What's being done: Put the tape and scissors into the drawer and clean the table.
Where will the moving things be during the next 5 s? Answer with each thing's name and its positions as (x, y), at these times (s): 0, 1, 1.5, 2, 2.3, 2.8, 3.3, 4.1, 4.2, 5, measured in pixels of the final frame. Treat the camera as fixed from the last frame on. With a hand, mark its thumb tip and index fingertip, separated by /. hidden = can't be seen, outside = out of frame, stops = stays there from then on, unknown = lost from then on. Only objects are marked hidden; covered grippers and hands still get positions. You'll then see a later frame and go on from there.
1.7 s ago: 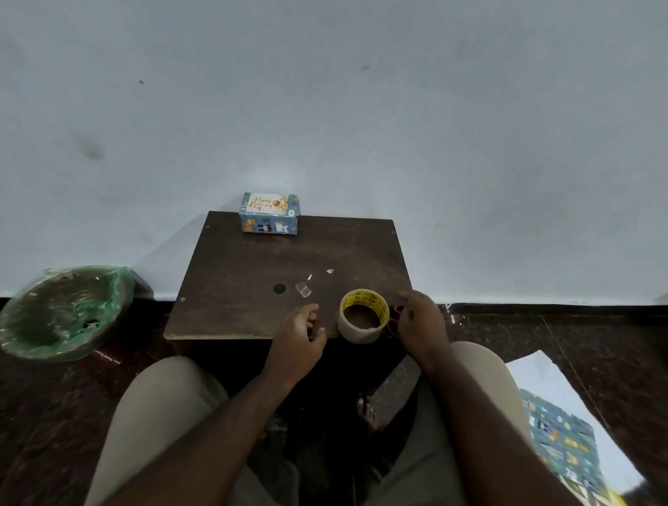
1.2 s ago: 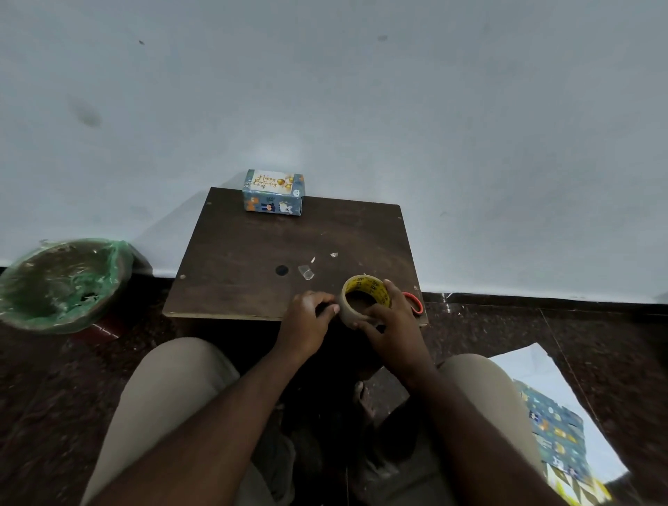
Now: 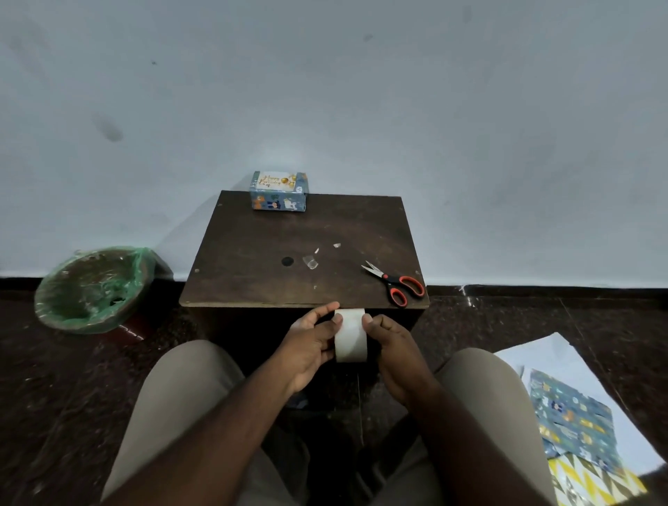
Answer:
roll of clear tape with yellow core: (351, 335) (396, 358) (394, 363) (397, 391) (399, 388) (407, 390) (383, 351) (384, 325) (382, 322) (377, 321)
dark wooden cabinet door: hidden (304, 331) (304, 331) (305, 339) (305, 336) (299, 352) (302, 381) (299, 392) stops
left hand: (343, 316)/(342, 305) (354, 324)/(356, 334) (338, 337)/(343, 330) (338, 343)/(351, 316) (339, 338)/(352, 311) (350, 341)/(351, 333) (349, 376)/(341, 371) (340, 394)/(342, 386) stops
right hand: (363, 316)/(364, 334) (404, 335)/(405, 344) (405, 340)/(414, 310) (406, 367)/(409, 336) (406, 362)/(409, 338) (409, 357)/(398, 353) (397, 354)/(380, 328) (381, 347)/(380, 345) (377, 348)/(378, 344) (367, 341)/(375, 335)

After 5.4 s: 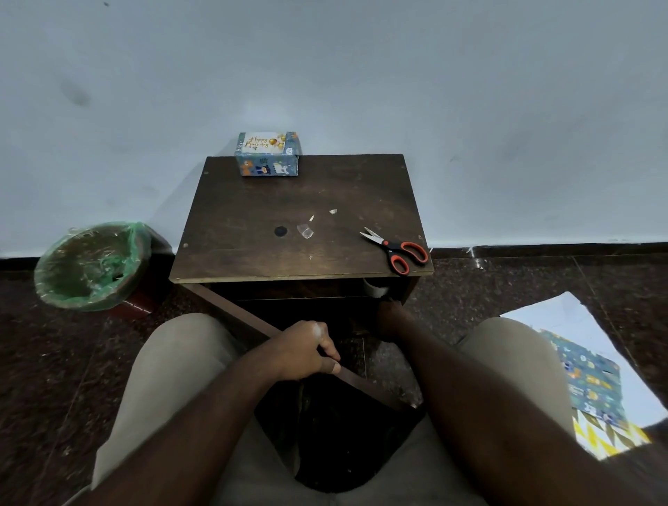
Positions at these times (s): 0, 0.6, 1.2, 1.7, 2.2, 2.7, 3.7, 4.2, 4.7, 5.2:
orange and black scissors: (395, 249) (392, 248) (353, 288) (393, 325) (410, 296) hidden hidden hidden hidden hidden
dark wooden cabinet door: (297, 360) (303, 359) (303, 357) (302, 355) (303, 354) (298, 347) (311, 312) (300, 300) stops
left hand: (341, 364)/(343, 356) (348, 351)/(342, 353) (348, 350)/(345, 348) (348, 351)/(347, 351) (341, 354)/(344, 349) (343, 347)/(349, 341) (342, 318)/(341, 298) (337, 311)/(335, 293) (279, 264)/(276, 258) (286, 234)/(271, 246)
right hand: (363, 321)/(373, 310) (382, 271)/(394, 275) (364, 300)/(358, 290) (393, 329)/(394, 328) (403, 301)/(397, 302) (394, 296)/(391, 287) (362, 327)/(368, 334) (358, 299)/(362, 286) (310, 254)/(314, 233) (313, 262)/(313, 258)

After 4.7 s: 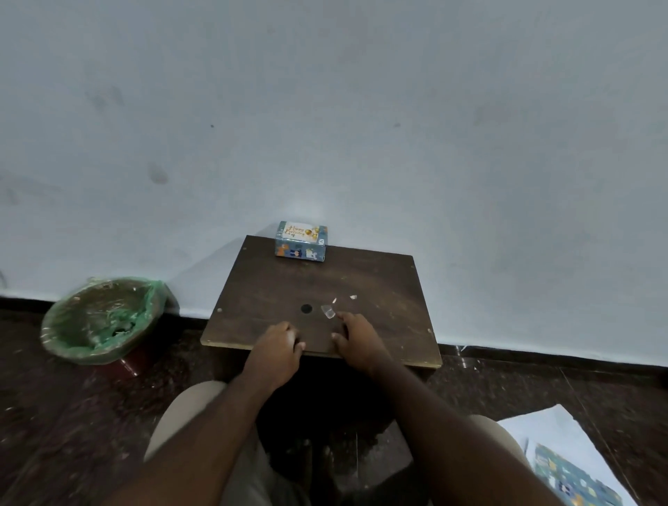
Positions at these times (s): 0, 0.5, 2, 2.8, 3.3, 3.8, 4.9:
left hand: (304, 339)/(299, 334) (312, 312)/(297, 322) (310, 307)/(296, 316) stops
right hand: (333, 333)/(336, 314) (332, 341)/(332, 338) (329, 307)/(332, 313) (317, 320)/(326, 301) (315, 309)/(323, 288) (316, 316)/(320, 298) (332, 317)/(334, 312)

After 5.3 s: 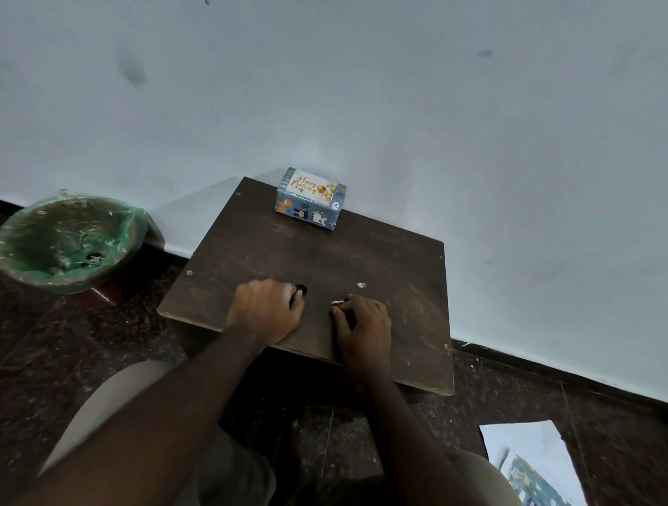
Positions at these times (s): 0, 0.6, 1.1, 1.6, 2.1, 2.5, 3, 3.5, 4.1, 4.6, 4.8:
small tape and paper scraps: (338, 303) (360, 283) (365, 281) (382, 293) (398, 304) (390, 312) (378, 324) (365, 338) (416, 316) hidden hidden
left hand: (300, 287)/(283, 298) (300, 289)/(282, 299) (301, 289)/(282, 299) (300, 288)/(282, 297) (298, 296)/(282, 308) (295, 298)/(280, 310) (300, 291)/(286, 295) (359, 338)/(361, 335) (413, 304)/(406, 324) (147, 210)/(149, 213) (64, 206)/(64, 206)
right hand: (336, 309)/(338, 308) (367, 296)/(362, 276) (334, 291)/(362, 271) (346, 314)/(342, 303) (396, 306)/(394, 300) (368, 316)/(377, 304) (370, 333)/(379, 307) (364, 342)/(359, 348) (436, 287)/(405, 338) (203, 217)/(207, 227) (148, 197)/(159, 211)

